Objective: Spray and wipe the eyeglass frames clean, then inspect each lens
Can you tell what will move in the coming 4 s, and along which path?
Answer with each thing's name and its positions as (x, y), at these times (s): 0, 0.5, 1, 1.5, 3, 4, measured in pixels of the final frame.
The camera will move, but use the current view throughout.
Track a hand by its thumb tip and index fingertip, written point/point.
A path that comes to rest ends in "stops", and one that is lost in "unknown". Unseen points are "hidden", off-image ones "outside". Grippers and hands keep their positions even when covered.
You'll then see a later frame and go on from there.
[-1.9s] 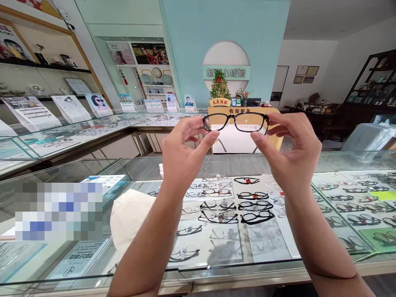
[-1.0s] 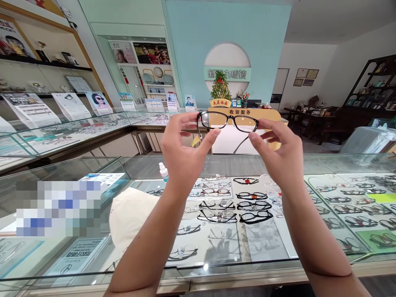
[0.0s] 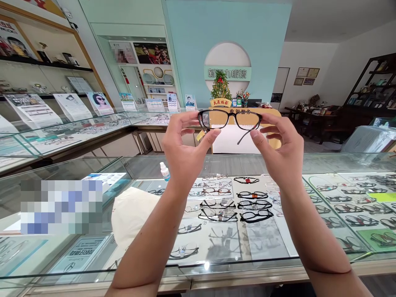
left hand: (220, 131)/(199, 114) (223, 132)/(206, 114) (224, 132)/(200, 112) (226, 135)/(197, 116) (221, 130)/(203, 115) (227, 142)/(196, 116)
right hand: (253, 133)/(257, 115) (254, 133)/(263, 110) (251, 135)/(259, 113) (248, 134)/(252, 113) (250, 135)/(257, 111) (266, 123)/(259, 120)

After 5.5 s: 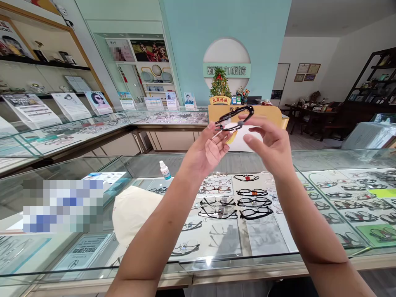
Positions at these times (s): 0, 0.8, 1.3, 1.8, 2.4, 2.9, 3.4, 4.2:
black rectangular eyeglasses with yellow tag: (235, 118) (241, 128) (242, 179) (245, 183) (245, 184) (247, 187) stops
left hand: (216, 120)/(223, 127) (229, 128)/(237, 141) (193, 121)/(195, 123) (203, 127)/(202, 129) (205, 128)/(203, 129) (224, 127)/(215, 139) (226, 169)/(223, 171) (229, 177)/(234, 175)
right hand: (245, 136)/(242, 125) (244, 140)/(244, 137) (249, 180)/(251, 180) (251, 185)/(250, 186) (250, 181)/(250, 183) (246, 175)/(245, 175) (237, 174)/(232, 166) (238, 169)/(236, 172)

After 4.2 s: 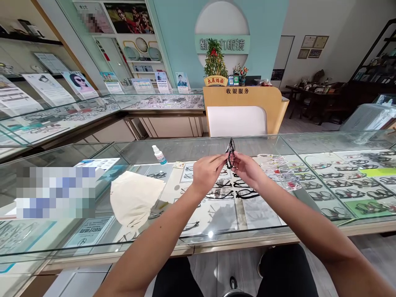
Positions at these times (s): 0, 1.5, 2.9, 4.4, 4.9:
black oval eyeglasses with red tag: (231, 154) (233, 156) (240, 146) (253, 140) (241, 147)
small white spray bottle: (159, 155) (159, 155) (159, 155) (171, 142) (199, 156)
left hand: (224, 160)/(229, 158) (208, 143)/(209, 143) (228, 160)/(228, 157) (179, 142)/(177, 142) (189, 134)/(202, 162)
right hand: (233, 151)/(232, 155) (234, 157)/(237, 159) (242, 144)/(245, 149) (262, 134)/(260, 137) (246, 145)/(249, 148)

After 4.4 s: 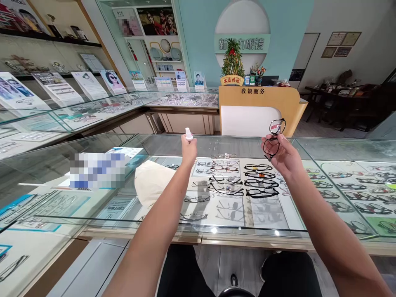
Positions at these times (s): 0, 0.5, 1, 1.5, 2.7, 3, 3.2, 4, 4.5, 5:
black oval eyeglasses with red tag: (274, 138) (260, 144) (244, 157) (249, 152) (255, 149) (256, 148) (258, 147) (259, 147) (265, 144) (268, 141)
small white spray bottle: (189, 137) (216, 151) (228, 159) (229, 160) (193, 146) stops
cream cleaning cloth: (152, 181) (152, 181) (152, 181) (152, 181) (152, 181) (152, 181) (152, 181) (162, 184) (223, 155) (259, 167)
left hand: (196, 137)/(194, 137) (208, 130)/(217, 158) (233, 148)/(226, 168) (234, 150)/(226, 168) (197, 150)/(194, 146) (187, 141)/(182, 136) (187, 144)/(188, 144) (170, 159)/(163, 169) (212, 128)/(215, 134) (254, 147)/(248, 161)
right hand: (279, 135)/(277, 138) (262, 144)/(264, 148) (242, 159)/(246, 162) (250, 151)/(252, 156) (255, 146)/(258, 151) (257, 146)/(260, 151) (259, 145)/(262, 149) (261, 146)/(262, 148) (268, 142)/(267, 145) (268, 141)/(267, 146)

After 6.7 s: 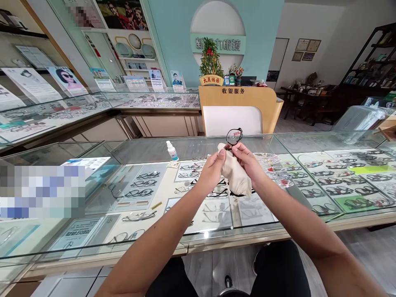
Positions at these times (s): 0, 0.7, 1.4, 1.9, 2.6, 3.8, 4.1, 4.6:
black oval eyeglasses with red tag: (232, 144) (230, 145) (232, 145) (228, 146) (236, 140) (231, 160) (228, 166) (228, 162)
cream cleaning cloth: (235, 173) (231, 173) (236, 167) (232, 173) (230, 160) (222, 174) (215, 178) (220, 167)
left hand: (227, 150)/(230, 159) (235, 154)/(230, 157) (233, 154)/(224, 166) (232, 153)/(226, 161) (216, 144)/(217, 157) (224, 153)/(219, 160) (232, 160)/(219, 160) (231, 158)/(222, 157)
right hand: (233, 147)/(234, 150) (231, 149)/(233, 153) (234, 148)/(237, 150) (231, 151)/(232, 155) (238, 146)/(240, 149) (230, 160)/(235, 164) (226, 165)/(227, 169) (228, 159)/(231, 163)

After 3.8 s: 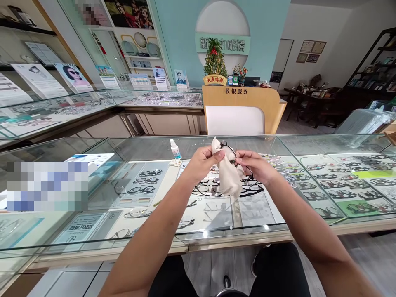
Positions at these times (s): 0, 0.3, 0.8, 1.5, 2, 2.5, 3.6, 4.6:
black oval eyeglasses with red tag: (235, 160) (232, 166) (233, 162) (240, 147) (248, 143) (240, 153) (224, 83) (223, 84)
cream cleaning cloth: (227, 173) (220, 177) (224, 166) (200, 152) (194, 154) (187, 152) (173, 98) (173, 99)
left hand: (229, 153)/(223, 159) (236, 160)/(223, 160) (236, 158)/(226, 156) (188, 128)/(194, 136) (191, 128)/(193, 144) (235, 161)/(223, 134) (218, 98)/(183, 72) (208, 96)/(187, 75)
right hand: (234, 160)/(238, 164) (231, 165)/(231, 168) (232, 159)/(235, 163) (244, 146)/(237, 148) (252, 138)/(248, 144) (242, 153)/(242, 155) (247, 109)/(258, 86) (250, 102)/(255, 83)

